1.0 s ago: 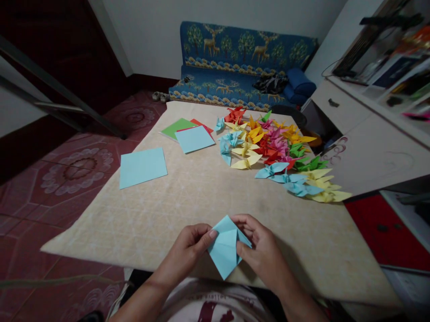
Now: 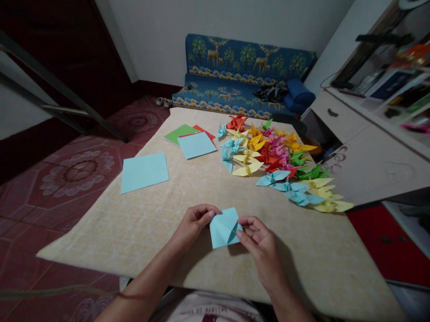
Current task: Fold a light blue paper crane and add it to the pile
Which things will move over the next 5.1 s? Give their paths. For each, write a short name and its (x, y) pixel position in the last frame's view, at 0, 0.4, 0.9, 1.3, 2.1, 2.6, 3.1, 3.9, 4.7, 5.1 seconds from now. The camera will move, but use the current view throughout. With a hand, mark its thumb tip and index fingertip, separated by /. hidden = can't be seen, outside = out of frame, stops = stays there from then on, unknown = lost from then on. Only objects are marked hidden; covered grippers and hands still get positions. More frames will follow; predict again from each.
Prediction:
partly folded light blue origami paper: (225, 228) (225, 230) (225, 231) (225, 232) (228, 232) (229, 236) (230, 237) (228, 231) (227, 231) (224, 228)
left hand: (218, 212)/(220, 215) (218, 213)/(220, 216) (220, 216)/(221, 219) (222, 220)/(220, 220) (218, 217)/(222, 219) (225, 230)/(226, 227) (225, 234)/(228, 225) (222, 218)/(226, 216) (223, 218)/(226, 217) (219, 216)/(223, 214)
right hand: (236, 231)/(239, 225) (234, 230)/(236, 221) (234, 232)/(233, 224) (234, 233)/(230, 224) (236, 232)/(234, 225) (235, 224)/(234, 230) (234, 220)/(235, 228) (244, 231)/(236, 223) (242, 232)/(235, 223) (238, 229)/(235, 221)

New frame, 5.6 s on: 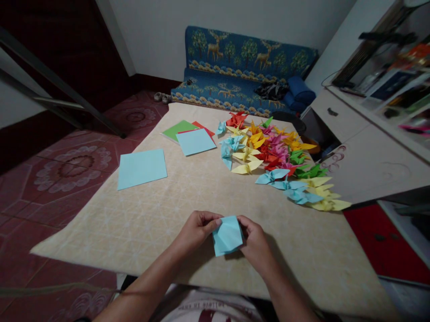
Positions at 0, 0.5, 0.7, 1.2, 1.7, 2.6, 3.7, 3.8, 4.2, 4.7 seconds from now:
partly folded light blue origami paper: (227, 235) (231, 231) (231, 232) (232, 243) stops
left hand: (227, 221)/(229, 223) (221, 223)/(225, 218) (225, 230)/(226, 221) (228, 228)/(231, 226) (232, 254)/(236, 220) (220, 217)/(231, 216) (229, 230)/(231, 220) (227, 229)/(230, 221) (223, 227)/(226, 224) (224, 228)/(228, 223)
right hand: (229, 238)/(225, 225) (233, 227)/(230, 222) (232, 229)/(232, 227) (233, 233)/(231, 226) (241, 236)/(233, 231) (237, 225)/(234, 226) (235, 225)/(233, 225) (237, 228)/(232, 226) (238, 228)/(232, 228) (236, 238)/(229, 230)

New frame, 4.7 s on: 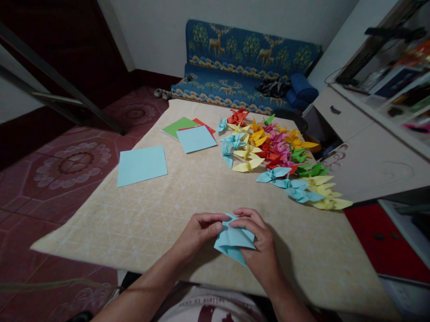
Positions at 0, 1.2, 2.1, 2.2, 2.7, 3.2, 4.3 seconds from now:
left hand: (224, 226)/(229, 221) (224, 234)/(230, 227) (227, 234)/(233, 225) (228, 234)/(234, 225) (230, 235)/(236, 225) (230, 232)/(239, 226) (235, 237)/(238, 226)

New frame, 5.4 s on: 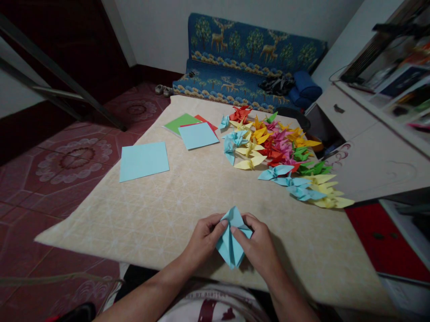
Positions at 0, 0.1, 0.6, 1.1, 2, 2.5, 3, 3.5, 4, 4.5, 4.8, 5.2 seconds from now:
partly folded light blue origami paper: (232, 238) (233, 237) (233, 239) (234, 242) (234, 249) (234, 249) (234, 250) (234, 250) (224, 216) (225, 213) (232, 216) (231, 216)
left hand: (230, 221)/(237, 223) (229, 222)/(236, 223) (232, 226)/(236, 221) (232, 227)/(235, 233) (234, 232)/(234, 243) (233, 232)/(233, 244) (234, 233)/(234, 243) (234, 234)/(232, 247) (218, 210)/(223, 216) (219, 211)/(221, 204) (223, 216)/(225, 209) (224, 215)/(227, 209)
right hand: (235, 227)/(233, 226) (235, 227)/(233, 226) (236, 226)/(233, 225) (240, 225)/(233, 214) (232, 226)/(237, 222) (231, 227)/(233, 227) (233, 226)/(234, 228) (237, 220)/(234, 230) (237, 231)/(238, 231) (228, 225)/(228, 226) (228, 221)/(228, 220) (231, 220)/(229, 228)

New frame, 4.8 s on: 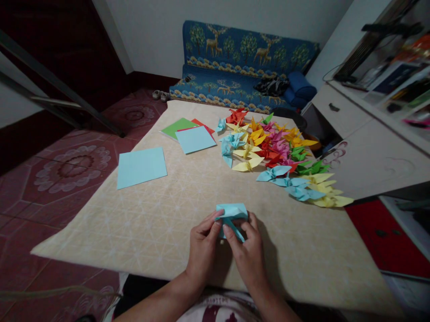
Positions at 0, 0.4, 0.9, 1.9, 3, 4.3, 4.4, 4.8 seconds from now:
partly folded light blue origami paper: (231, 219) (230, 219) (224, 219) (228, 238) (220, 242) (223, 240) stops
left hand: (222, 220)/(224, 212) (223, 219)/(227, 213) (220, 212)/(223, 219) (228, 230)/(229, 233) (229, 234)/(225, 235) (225, 230)/(224, 232) (225, 231)/(225, 233) (225, 226)/(223, 227)
right hand: (227, 225)/(228, 224) (231, 223)/(229, 232) (238, 235)/(240, 248) (233, 228)/(233, 221) (231, 233)/(232, 232) (235, 232)/(235, 236) (235, 233)/(235, 236) (237, 231)/(231, 233)

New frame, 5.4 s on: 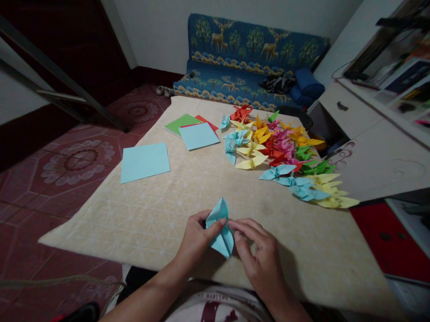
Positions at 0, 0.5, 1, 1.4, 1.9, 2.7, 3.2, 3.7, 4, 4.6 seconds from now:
partly folded light blue origami paper: (220, 228) (227, 242) (229, 250) (231, 255) (233, 261) (220, 227) (219, 227) (214, 217) stops
left hand: (229, 221)/(225, 224) (235, 234)/(232, 238) (239, 240)/(230, 249) (241, 239)/(231, 250) (245, 248)/(233, 259) (221, 218)/(224, 225) (222, 218)/(226, 221) (213, 208)/(212, 218) (214, 207)/(211, 212) (212, 209)/(210, 212)
right hand: (237, 234)/(228, 225) (233, 225)/(231, 227) (235, 229)/(237, 232) (235, 227)/(237, 232) (242, 221)/(241, 228) (235, 226)/(230, 233) (226, 226)/(227, 236) (227, 232)/(228, 230) (237, 221)/(237, 226) (238, 228)/(241, 237)

